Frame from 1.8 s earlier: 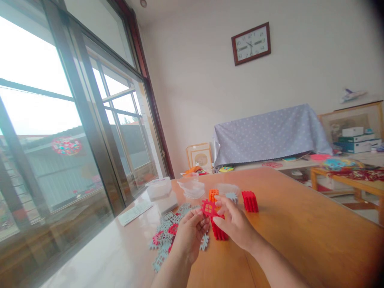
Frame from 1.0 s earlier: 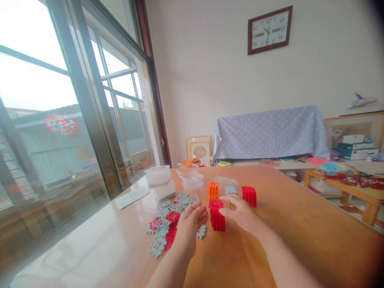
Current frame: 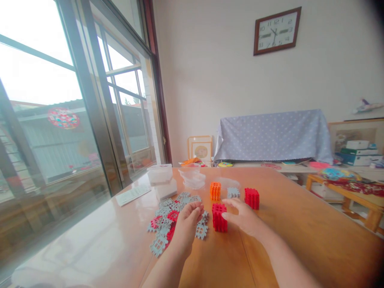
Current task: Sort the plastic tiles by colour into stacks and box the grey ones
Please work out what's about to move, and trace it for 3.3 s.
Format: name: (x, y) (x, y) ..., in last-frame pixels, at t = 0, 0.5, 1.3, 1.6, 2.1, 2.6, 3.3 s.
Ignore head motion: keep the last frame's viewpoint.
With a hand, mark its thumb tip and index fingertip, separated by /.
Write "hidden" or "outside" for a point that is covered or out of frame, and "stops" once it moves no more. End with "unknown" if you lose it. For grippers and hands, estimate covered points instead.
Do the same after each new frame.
red plastic tile: (173, 216) (173, 216) (175, 216) (185, 203) (216, 203) stops
left hand: (203, 208)/(203, 206) (206, 212)/(206, 211) (174, 223)/(174, 212) (185, 213)/(182, 197) (218, 217)/(212, 197) (212, 204)/(212, 203) (207, 204)/(207, 202)
right hand: (224, 214)/(222, 202) (225, 212)/(222, 202) (224, 207)/(222, 202) (225, 206)/(223, 199) (225, 204)/(222, 201) (224, 210)/(221, 197) (222, 215)/(220, 200)

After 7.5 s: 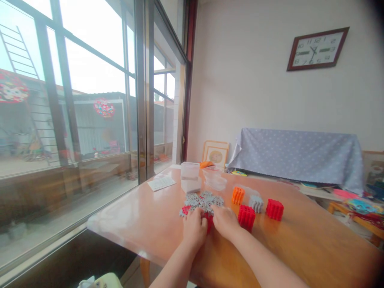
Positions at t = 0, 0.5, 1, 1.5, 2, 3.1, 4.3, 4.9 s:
red plastic tile: hidden (213, 220) (210, 221) (216, 209) (213, 213) (249, 202) (248, 208) (248, 208)
red plastic tile: hidden hidden hidden hidden hidden (218, 217) (215, 216) (214, 210)
left hand: (202, 221)/(204, 218) (202, 219)/(205, 217) (199, 215)/(202, 210) (207, 213)/(208, 212) (208, 211)/(206, 213) (212, 212)/(210, 216) (208, 216)/(210, 218) (206, 214)/(208, 213)
right hand: (217, 216)/(213, 210) (219, 206)/(214, 201) (211, 226)/(210, 222) (220, 210)/(218, 212) (216, 217)/(217, 207) (254, 209)/(250, 199) (219, 222)/(218, 224) (219, 213)/(218, 219)

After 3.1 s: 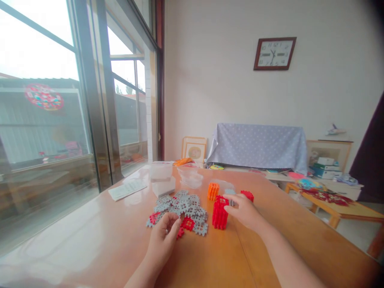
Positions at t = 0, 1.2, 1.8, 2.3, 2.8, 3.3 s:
red plastic tile: (188, 224) (186, 223) (184, 216) (183, 216) (182, 218) (184, 219)
left hand: (181, 220)/(179, 224) (177, 225)/(180, 227) (175, 222)/(177, 221) (180, 222)/(179, 215) (177, 220)/(175, 215) (178, 221)/(179, 214)
right hand: (227, 207)/(223, 196) (191, 228)/(190, 230) (190, 218)/(190, 225) (192, 214)/(194, 218) (190, 227)/(190, 206) (191, 227)/(189, 209)

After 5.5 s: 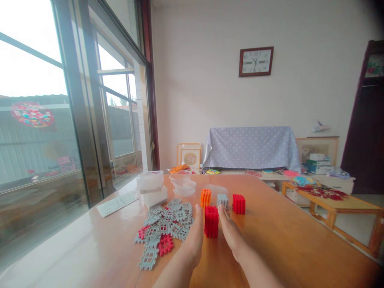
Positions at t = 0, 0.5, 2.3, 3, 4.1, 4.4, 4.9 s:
red plastic tile: (144, 232) (144, 232) (144, 232) (146, 233) (170, 227) (165, 223) (156, 219)
right hand: (221, 207)/(222, 204) (220, 219)/(218, 205) (168, 210)/(171, 202) (165, 239)/(161, 229) (180, 215)/(179, 209) (178, 219)/(177, 216) (174, 216)/(171, 213)

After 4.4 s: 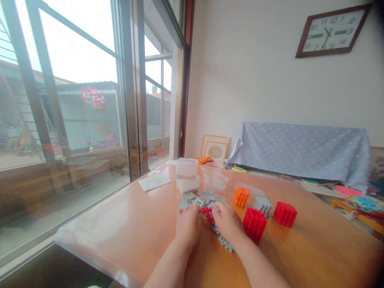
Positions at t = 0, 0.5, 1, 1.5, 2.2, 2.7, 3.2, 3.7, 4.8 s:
red plastic tile: (206, 212) (200, 206) (207, 212) (209, 214) (206, 203) (208, 201) (256, 200) (258, 208) (261, 211)
left hand: (201, 214)/(202, 218) (193, 200)/(194, 201) (202, 205)/(203, 211) (209, 214)/(207, 212) (202, 206)/(197, 202) (201, 205)/(200, 199) (204, 203)/(203, 204) (211, 207)/(208, 208) (210, 226)/(209, 218)
right hand: (216, 210)/(213, 207) (214, 207)/(209, 203) (215, 205)/(213, 198) (212, 208)/(208, 201) (212, 211)/(213, 196) (216, 209)/(214, 197) (264, 208)/(259, 198) (267, 217)/(261, 206) (267, 208)/(262, 203)

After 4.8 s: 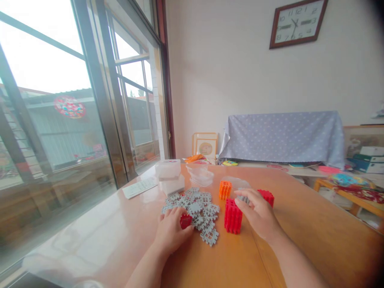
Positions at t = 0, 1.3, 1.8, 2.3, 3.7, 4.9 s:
red plastic tile: (186, 220) (219, 200) (223, 202) (234, 200) (236, 206) (236, 206)
red plastic tile: hidden (171, 223) (171, 223) (171, 223) (172, 219) (243, 195)
left hand: (189, 225)/(188, 218) (214, 199)/(216, 202) (217, 201)/(220, 202) (216, 199)/(216, 199) (176, 222)/(176, 207) (231, 206)/(230, 189)
right hand: (239, 200)/(236, 195) (229, 209)/(227, 190) (230, 209)/(228, 193) (239, 207)/(238, 196) (242, 197)/(240, 194) (245, 194)/(245, 197)

